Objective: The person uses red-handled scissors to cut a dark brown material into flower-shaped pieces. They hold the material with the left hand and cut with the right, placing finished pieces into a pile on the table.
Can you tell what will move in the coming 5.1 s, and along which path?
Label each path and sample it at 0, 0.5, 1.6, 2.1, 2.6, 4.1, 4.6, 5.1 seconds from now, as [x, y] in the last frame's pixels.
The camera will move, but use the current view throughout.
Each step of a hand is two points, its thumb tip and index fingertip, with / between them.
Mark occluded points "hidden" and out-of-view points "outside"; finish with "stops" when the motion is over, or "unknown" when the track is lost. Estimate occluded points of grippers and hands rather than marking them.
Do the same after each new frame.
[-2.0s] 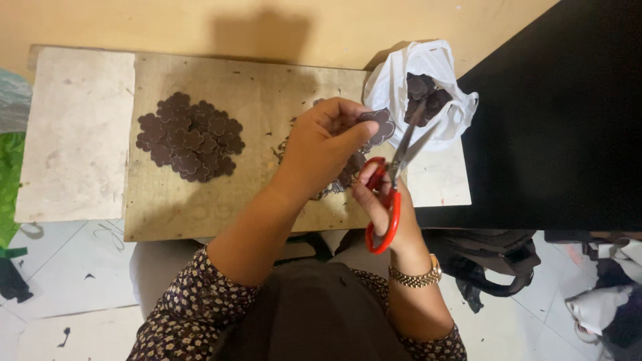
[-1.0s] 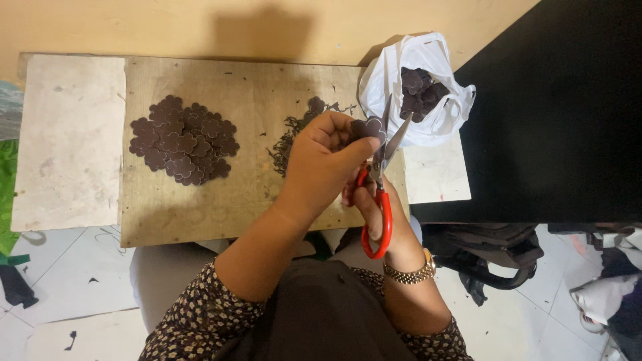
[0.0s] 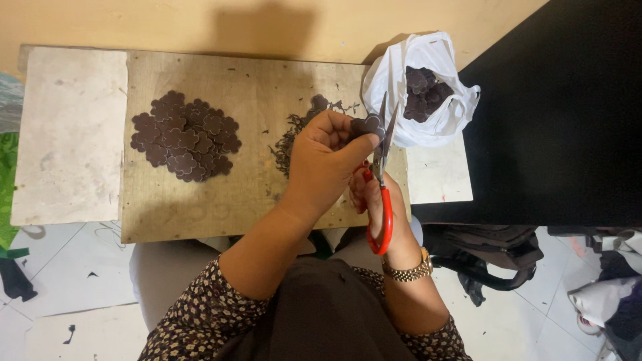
dark brown flower-shaped piece: [368, 128] [366, 128] [362, 134] [364, 132] [360, 135] stops
left hand: [373, 137]/[362, 132] [369, 139]/[358, 133] [368, 147]/[362, 136] [366, 145]/[365, 146] [362, 145]/[363, 149] [363, 147]/[358, 155] stops
right hand: [379, 182]/[360, 194] [373, 184]/[361, 195] [373, 191]/[352, 196] [375, 193]/[359, 196] [373, 197]/[364, 206] [375, 201]/[366, 207] [373, 201]/[357, 212] [376, 203]/[362, 211]

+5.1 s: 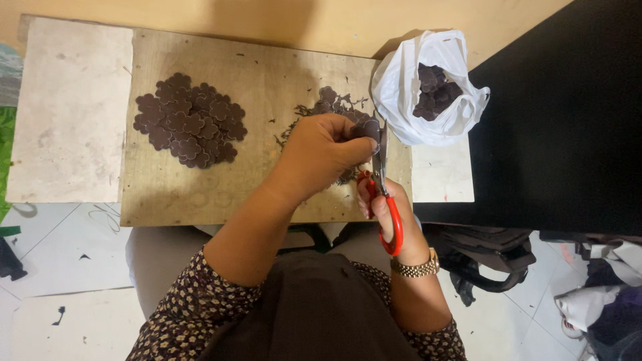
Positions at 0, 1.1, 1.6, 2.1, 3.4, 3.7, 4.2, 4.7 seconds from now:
red-handled scissors: [379, 175] [377, 176] [377, 174] [377, 176] [384, 178] [383, 178] [381, 162] [377, 151]
dark brown flower-shaped piece: [366, 131] [364, 134] [362, 133] [368, 140] [376, 150] [379, 150] [378, 132] [375, 122]
left hand: [372, 143]/[365, 150] [365, 147]/[353, 151] [366, 145]/[352, 148] [369, 152]/[354, 155] [379, 161]/[374, 158] [380, 151]/[377, 151] [374, 134]/[370, 132] [373, 117]/[368, 124]
right hand: [383, 199]/[366, 206] [378, 201]/[365, 205] [379, 199]/[368, 205] [378, 203]/[361, 203] [388, 203]/[357, 201] [389, 203]/[355, 200] [383, 182]/[354, 180] [374, 163]/[349, 166]

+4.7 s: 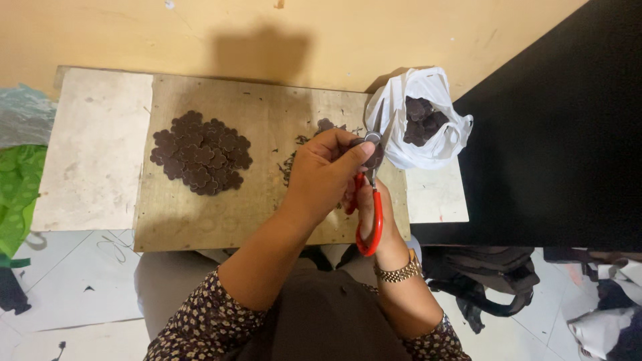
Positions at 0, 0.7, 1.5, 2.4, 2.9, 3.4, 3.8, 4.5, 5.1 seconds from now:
red-handled scissors: [371, 174] [367, 146] [373, 167] [371, 173] stops
dark brown flower-shaped piece: [368, 148] [365, 115] [369, 136] [358, 140] [356, 135] [358, 138] [356, 138] stops
left hand: [366, 145]/[362, 151] [367, 115]/[369, 115] [370, 134]/[368, 141] [362, 140]/[361, 142] [364, 139]/[362, 138] [364, 143]/[363, 143] [366, 142]/[363, 142] [364, 143]/[361, 142] [361, 144]/[355, 117]
right hand: [369, 185]/[347, 190] [366, 153]/[344, 164] [379, 178]/[350, 181] [367, 185]/[356, 200] [366, 187]/[357, 197] [374, 196]/[357, 202] [371, 196]/[356, 199] [372, 192]/[358, 205] [366, 192]/[359, 203]

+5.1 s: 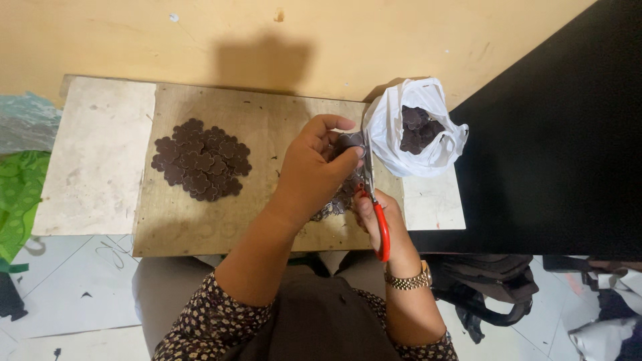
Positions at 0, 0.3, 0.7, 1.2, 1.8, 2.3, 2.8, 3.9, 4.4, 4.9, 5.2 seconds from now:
red-handled scissors: [369, 183] [368, 185] [370, 185] [371, 187] [368, 186] [371, 185] [372, 186] [408, 172] [382, 165] [366, 184] [367, 182]
dark brown flower-shaped piece: [350, 144] [353, 148] [356, 147] [356, 153] [353, 151] [362, 144] [363, 148] [364, 164] [350, 144] [355, 145] [356, 145]
left hand: [358, 152]/[352, 126] [359, 159]/[352, 131] [363, 159]/[353, 135] [361, 160]/[351, 146] [358, 160]/[348, 145] [362, 157]/[359, 164] [364, 161]/[360, 170] [363, 178]/[369, 175] [353, 152]/[359, 156] [358, 151]/[356, 161] [361, 150]/[356, 163]
right hand: [363, 199]/[356, 210] [369, 206]/[355, 214] [370, 210]/[355, 212] [374, 211]/[355, 216] [368, 206]/[360, 216] [372, 203]/[354, 211] [373, 206]/[349, 200] [400, 178]/[379, 172] [360, 177]/[350, 180] [355, 195]/[334, 198] [358, 195]/[339, 194]

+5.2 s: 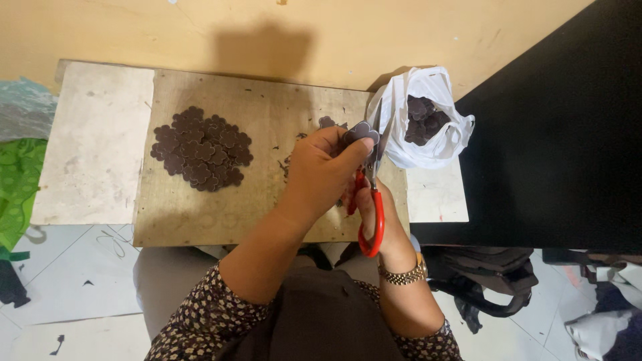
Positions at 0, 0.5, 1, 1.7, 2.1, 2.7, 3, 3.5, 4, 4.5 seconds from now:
dark brown flower-shaped piece: [361, 135] [363, 136] [359, 135] [352, 136] [352, 132] [354, 142] [351, 143] [349, 142] [367, 131] [365, 134]
left hand: [366, 140]/[361, 154] [367, 142]/[357, 160] [362, 142]/[356, 158] [358, 143]/[354, 152] [359, 141]/[354, 148] [358, 155]/[356, 156] [354, 156]/[355, 158] [353, 156]/[350, 159] [370, 144]/[362, 159] [369, 145]/[360, 160]
right hand: [362, 187]/[342, 185] [362, 181]/[345, 186] [369, 184]/[351, 196] [365, 191]/[353, 205] [365, 191]/[352, 205] [364, 199]/[354, 207] [369, 208]/[351, 207] [368, 208]/[353, 209] [374, 193]/[348, 188] [372, 202]/[347, 196]

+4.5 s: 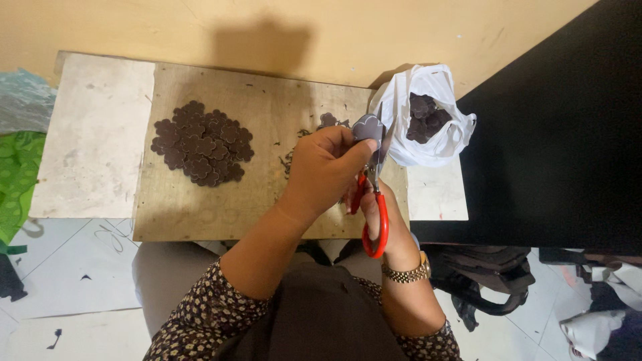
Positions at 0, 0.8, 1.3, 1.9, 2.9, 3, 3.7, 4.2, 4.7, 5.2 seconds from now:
dark brown flower-shaped piece: [367, 130] [366, 131] [366, 131] [360, 135] [359, 137] [359, 135] [368, 143] [373, 151] [368, 147] [366, 145]
left hand: [371, 141]/[362, 157] [370, 142]/[362, 155] [369, 144]/[359, 160] [362, 147]/[352, 157] [360, 149]/[358, 150] [360, 145]/[354, 141] [367, 152]/[362, 151] [376, 158]/[375, 156] [366, 155]/[365, 161] [365, 155]/[365, 153]
right hand: [373, 199]/[348, 193] [378, 198]/[353, 196] [378, 202]/[348, 184] [370, 198]/[358, 204] [368, 206]/[358, 206] [366, 203]/[354, 202] [379, 206]/[349, 201] [377, 193]/[356, 186] [388, 208]/[352, 193] [377, 208]/[350, 194]

